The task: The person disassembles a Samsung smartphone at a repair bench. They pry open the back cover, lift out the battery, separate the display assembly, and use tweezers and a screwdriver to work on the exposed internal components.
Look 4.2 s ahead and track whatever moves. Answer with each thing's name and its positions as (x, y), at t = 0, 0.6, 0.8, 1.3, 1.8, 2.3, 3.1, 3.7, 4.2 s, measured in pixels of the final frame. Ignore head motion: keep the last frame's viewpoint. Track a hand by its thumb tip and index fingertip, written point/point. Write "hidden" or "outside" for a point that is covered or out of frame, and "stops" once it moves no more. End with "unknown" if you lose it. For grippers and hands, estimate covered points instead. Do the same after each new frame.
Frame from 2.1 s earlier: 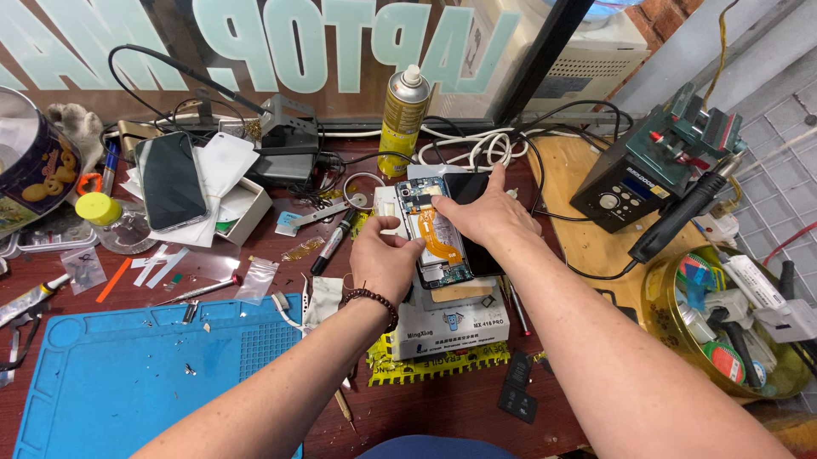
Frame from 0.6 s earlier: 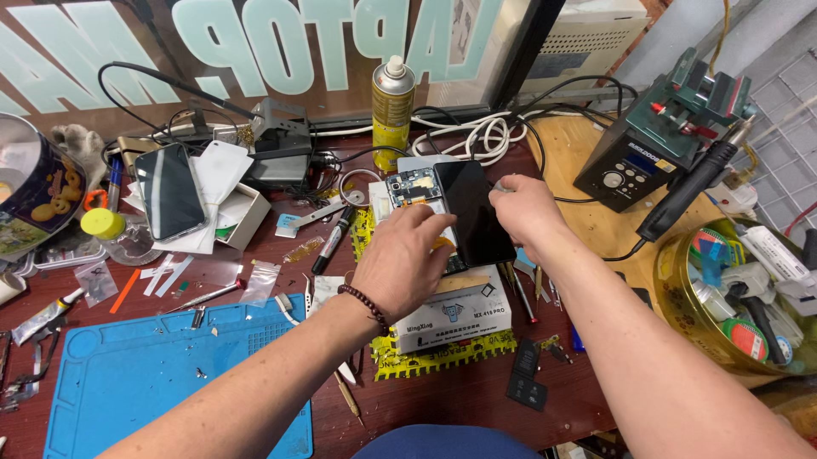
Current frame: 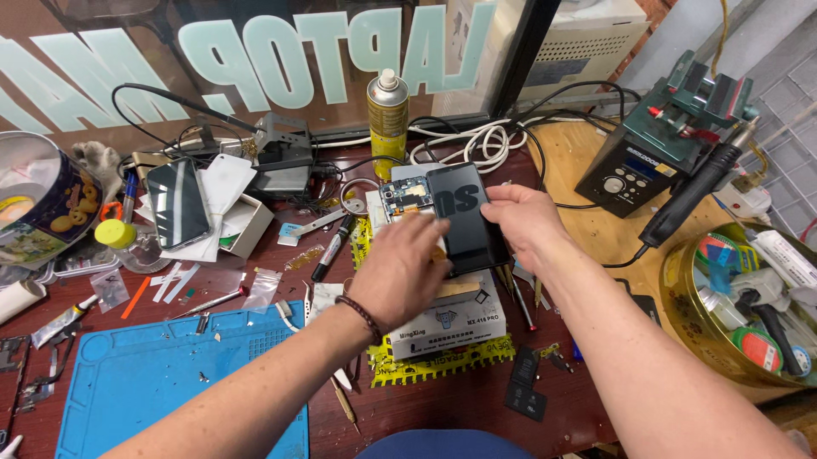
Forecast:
opened Samsung phone body with orange flex cable: (414, 217) (414, 217) (414, 217) (416, 222) (415, 221) (414, 222) (412, 224) (411, 225) (421, 237)
left hand: (438, 263)/(437, 221) (422, 166)/(419, 163) (448, 274)/(446, 232) (447, 284)/(450, 241) (448, 283)/(450, 243) (448, 285)/(451, 243) (447, 285)/(449, 244) (450, 278)/(452, 238) (311, 277)/(292, 277)
right hand: (482, 206)/(481, 193) (481, 211)/(479, 197) (484, 211)/(480, 198) (480, 207)/(476, 197) (509, 210)/(500, 214) (559, 274)/(553, 269) (512, 216)/(499, 226) (463, 225)/(467, 218) (464, 226)/(471, 220)

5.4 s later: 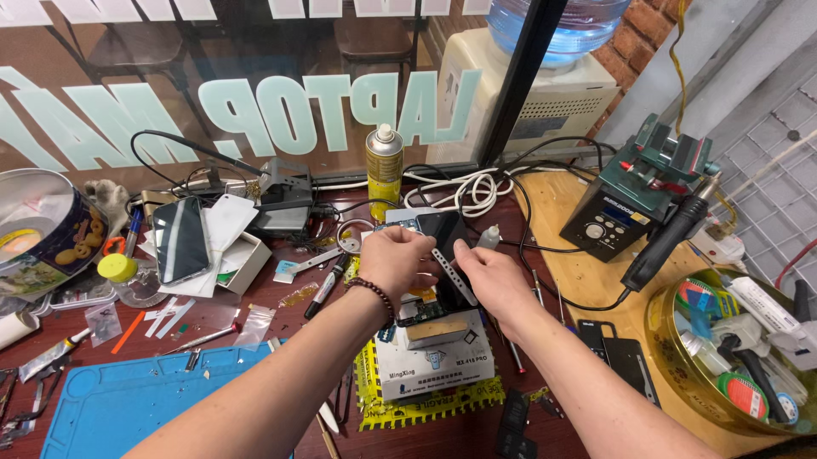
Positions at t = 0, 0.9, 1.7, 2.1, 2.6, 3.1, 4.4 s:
opened Samsung phone body with orange flex cable: (416, 287) (403, 263) (411, 284) stops
black phone display panel: (444, 249) (444, 249) (444, 249) (444, 249) (452, 268) (450, 267) (445, 240)
curved metal tweezers: (448, 270) (459, 242) (468, 243) (478, 250) (476, 249) (478, 249) (437, 264)
left hand: (430, 240)/(423, 245) (454, 337)/(450, 277) (419, 258)/(418, 241) (426, 213)/(415, 224) (425, 231)/(425, 231) (429, 227)/(430, 232) (429, 229)/(435, 230)
right hand: (459, 248)/(453, 270) (464, 253)/(458, 268) (472, 258)/(466, 273) (475, 264)/(473, 280) (476, 265)/(474, 283) (481, 265)/(479, 280) (422, 270)/(422, 263)

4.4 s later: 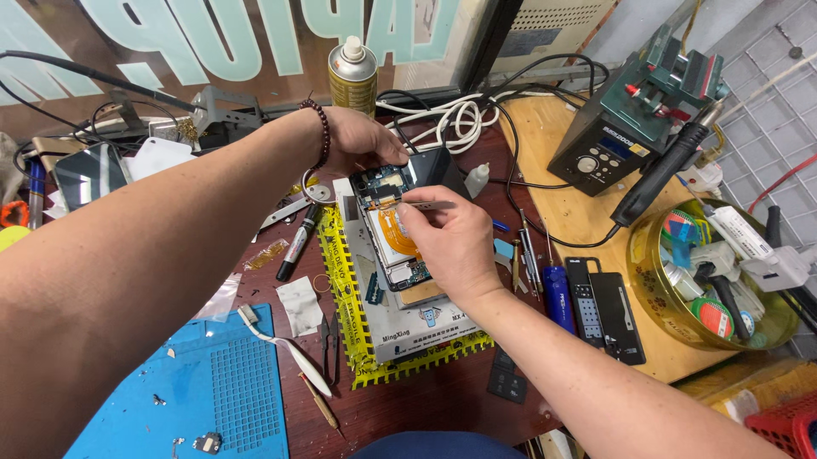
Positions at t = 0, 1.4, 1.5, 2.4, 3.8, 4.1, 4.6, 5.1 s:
black phone display panel: (437, 176) (450, 248) stops
curved metal tweezers: (426, 205) (403, 175) stops
right hand: (403, 209)/(402, 201) (395, 183)/(392, 178) stops

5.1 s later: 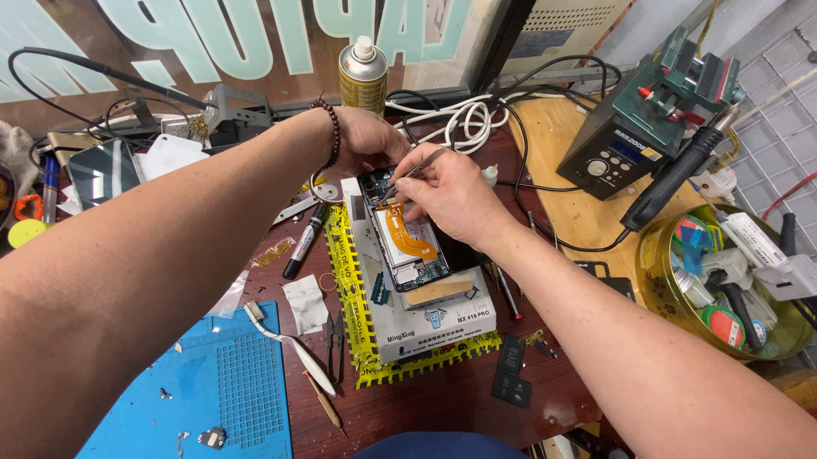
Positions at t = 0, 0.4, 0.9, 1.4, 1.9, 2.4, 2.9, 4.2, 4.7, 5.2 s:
black phone display panel: (460, 251) (457, 247) (457, 244) (455, 244) (454, 244) (455, 246) (448, 237) (449, 205) stops
curved metal tweezers: (412, 172) (413, 175) (414, 176) (413, 173) (414, 172) (414, 173) (447, 167) (481, 224) (428, 309) (510, 235)
right hand: (399, 184)/(398, 180) (402, 187)/(401, 181) (403, 187)/(401, 180) (402, 187)/(400, 181) (401, 186)/(399, 180) (401, 186)/(400, 180) (429, 170)/(426, 166) (463, 228)/(459, 216) (439, 309)/(439, 269) (519, 198)/(483, 220)

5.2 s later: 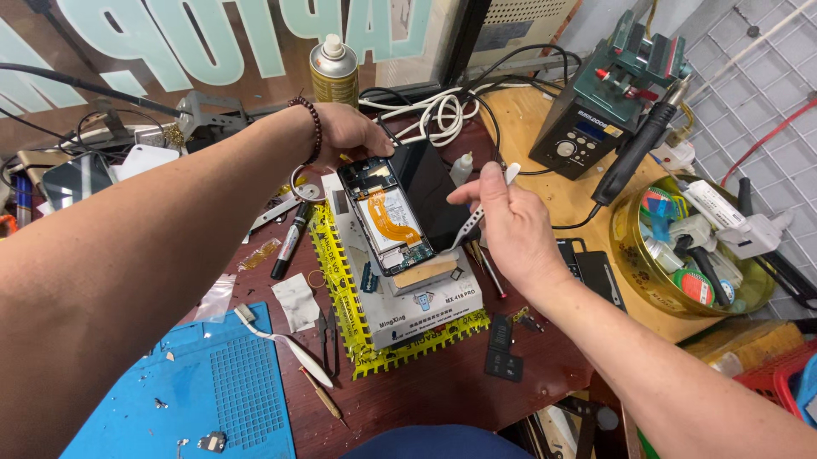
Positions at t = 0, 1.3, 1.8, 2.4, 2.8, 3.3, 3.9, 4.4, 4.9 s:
black phone display panel: (431, 195) (427, 167) (426, 164) (426, 156) (426, 159) (426, 161) (425, 155) (446, 241) (446, 234)
curved metal tweezers: (483, 212) (390, 191) (391, 186) (394, 178) (395, 182) (396, 186) (392, 177) (392, 165) (388, 162)
right hand: (487, 174)/(456, 201) (375, 199)/(374, 190) (376, 193)/(375, 183) (379, 188)/(377, 180) (379, 192)/(378, 184) (377, 196)/(377, 186) (376, 189)/(374, 180) (373, 181)/(373, 174) (374, 178)/(374, 172)

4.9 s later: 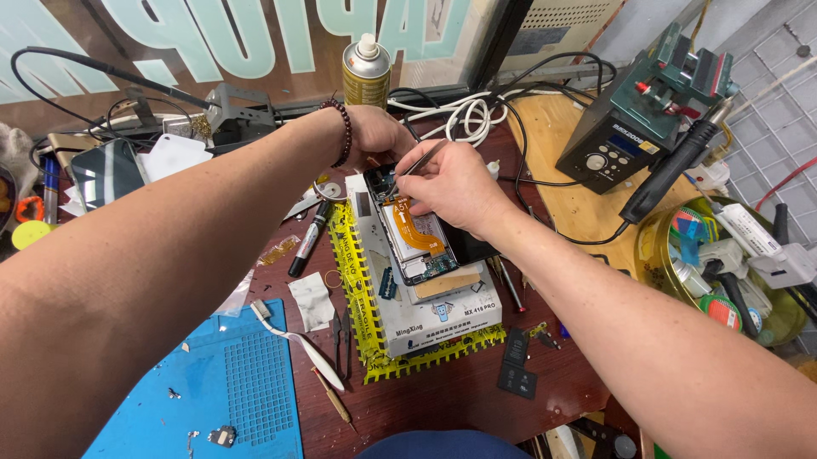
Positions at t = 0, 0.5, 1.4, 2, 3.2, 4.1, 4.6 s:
opened Samsung phone body with orange flex cable: (410, 223) (410, 224) (409, 224) (409, 224) (409, 225) (403, 220) (390, 220)
black phone display panel: (466, 242) (468, 241) (467, 242) (466, 242) (466, 243) (454, 203) (441, 203)
curved metal tweezers: (415, 167) (414, 167) (413, 167) (414, 168) (416, 168) (544, 254) (497, 274)
right hand: (399, 183)/(399, 177) (400, 182)/(399, 178) (400, 183)/(398, 178) (400, 184)/(398, 180) (400, 184)/(397, 179) (532, 246)/(538, 256) (493, 291)/(506, 283)

